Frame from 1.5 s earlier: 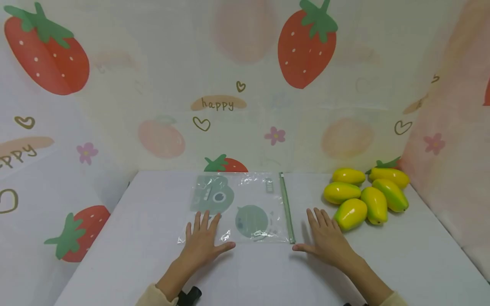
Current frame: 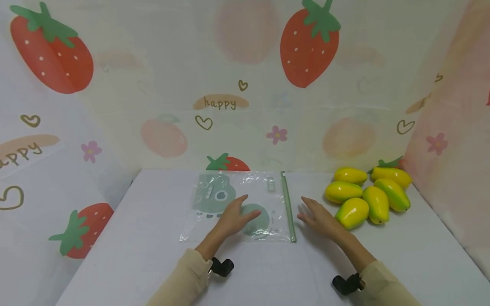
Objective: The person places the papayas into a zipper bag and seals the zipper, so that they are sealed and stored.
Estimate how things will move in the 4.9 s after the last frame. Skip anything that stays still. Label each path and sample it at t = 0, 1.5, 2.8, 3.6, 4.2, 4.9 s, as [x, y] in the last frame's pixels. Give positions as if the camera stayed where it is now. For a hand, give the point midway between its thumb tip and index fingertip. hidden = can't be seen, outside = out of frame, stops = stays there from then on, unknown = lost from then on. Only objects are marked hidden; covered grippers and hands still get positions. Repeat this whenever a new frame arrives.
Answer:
left hand: [250, 199] [281, 201] [274, 207] [272, 216] stops
right hand: [293, 202] [282, 207] [280, 211] [280, 211] [281, 209] [303, 199]

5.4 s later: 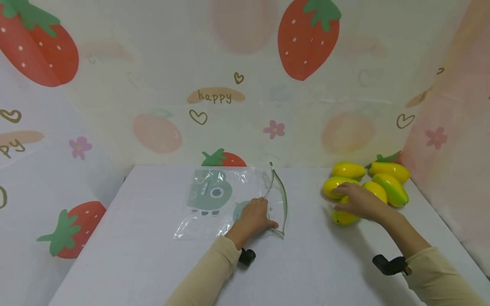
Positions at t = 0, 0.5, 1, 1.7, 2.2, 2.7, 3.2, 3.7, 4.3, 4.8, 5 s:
yellow-green papaya: [348, 211] [348, 211] [347, 211] [345, 211] [345, 211] [341, 211] [332, 209] [320, 202] [305, 195] [291, 188] [285, 187]
right hand: [324, 198] [334, 203] [335, 207] [337, 205] [336, 207] [332, 207] [323, 202] [311, 195] [298, 187] [286, 180] [281, 179]

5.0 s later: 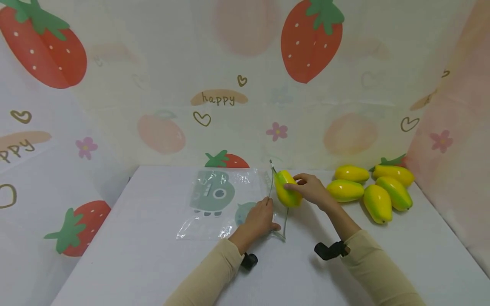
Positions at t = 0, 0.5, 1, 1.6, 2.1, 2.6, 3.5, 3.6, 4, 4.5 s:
left hand: [271, 209] [270, 209] [271, 209] [271, 209] [268, 203] [267, 208] [269, 197] stops
right hand: [283, 180] [280, 181] [281, 185] [281, 186] [281, 186] [280, 186] [282, 188] [283, 190] [281, 190] [277, 187]

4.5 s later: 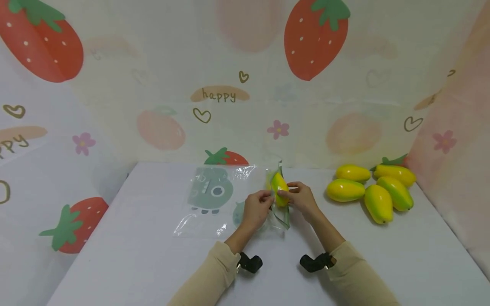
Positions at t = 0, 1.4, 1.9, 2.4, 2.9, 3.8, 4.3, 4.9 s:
yellow-green papaya: [279, 190] [257, 187] stops
right hand: [278, 186] [270, 187] [287, 183] [309, 178] [323, 176] [331, 184] stops

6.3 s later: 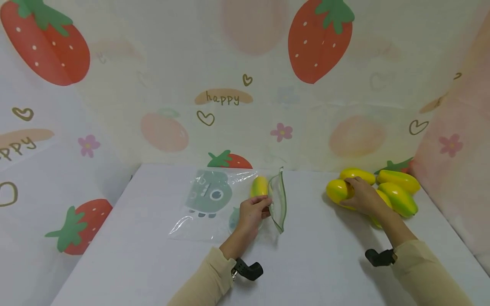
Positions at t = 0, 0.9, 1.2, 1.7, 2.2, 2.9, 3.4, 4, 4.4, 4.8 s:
yellow-green papaya: [341, 193] [335, 191] [332, 192] [323, 190] [315, 188] [302, 187] [293, 190] [286, 196] [285, 196] [281, 195]
right hand: [332, 189] [325, 183] [323, 183] [317, 181] [310, 179] [298, 178] [291, 181] [284, 185] [282, 187] [282, 189]

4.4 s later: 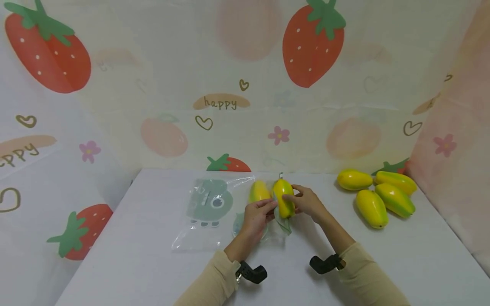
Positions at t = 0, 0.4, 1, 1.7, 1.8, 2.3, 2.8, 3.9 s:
yellow-green papaya: [283, 198] [279, 197] [274, 194] [268, 197] stops
right hand: [281, 189] [280, 191] [277, 187] [283, 190] [286, 189] [299, 186] [321, 182] [358, 195]

